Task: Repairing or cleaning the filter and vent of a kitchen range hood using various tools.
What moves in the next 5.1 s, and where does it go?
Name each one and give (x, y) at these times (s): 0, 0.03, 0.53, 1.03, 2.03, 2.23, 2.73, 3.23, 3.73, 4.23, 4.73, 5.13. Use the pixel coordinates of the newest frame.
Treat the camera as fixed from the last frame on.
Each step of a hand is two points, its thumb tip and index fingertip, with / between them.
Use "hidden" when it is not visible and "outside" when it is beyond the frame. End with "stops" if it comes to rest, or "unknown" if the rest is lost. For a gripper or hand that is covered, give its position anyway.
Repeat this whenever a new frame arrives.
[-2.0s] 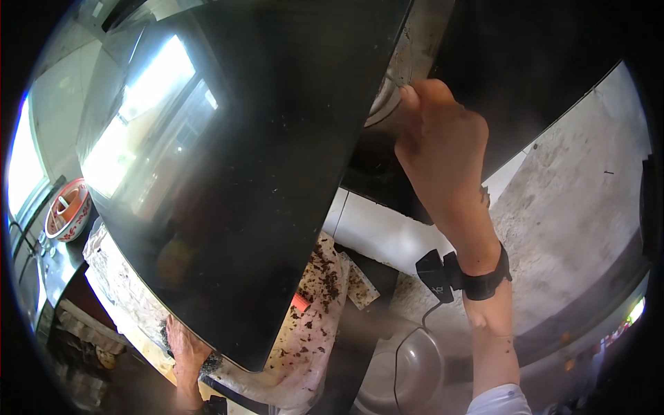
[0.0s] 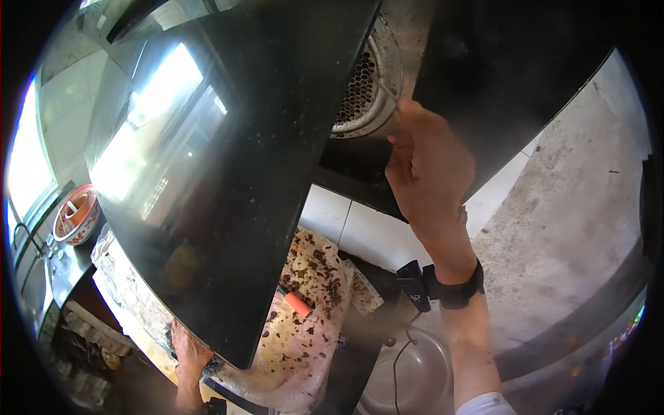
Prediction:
thin metal pick tool: (389, 92) (389, 93) (376, 100) (377, 103) (374, 104) (374, 105) (372, 118) (376, 113) (377, 103) (382, 101) (388, 99) (382, 107)
right hand: (397, 143)/(406, 102) (396, 143)/(404, 102) (371, 138)/(367, 144) (362, 164)/(364, 152) (366, 154)/(367, 142) (366, 162)/(368, 150) (369, 165)/(369, 162) (388, 142)/(378, 147) (372, 147)/(374, 128) (416, 113)/(411, 104) (400, 144)/(397, 108) (391, 158)/(392, 116)

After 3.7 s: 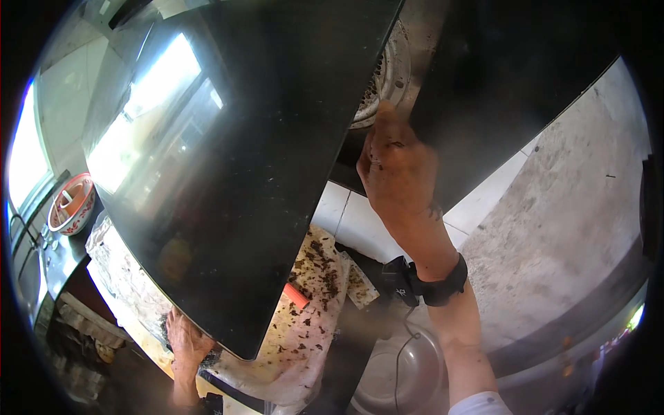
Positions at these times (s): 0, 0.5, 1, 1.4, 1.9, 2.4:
right hand: (375, 138)/(378, 120) (421, 105)/(417, 97) (404, 135)/(402, 100) (394, 149)/(397, 108) (385, 109)/(387, 100) (390, 95)/(383, 97)

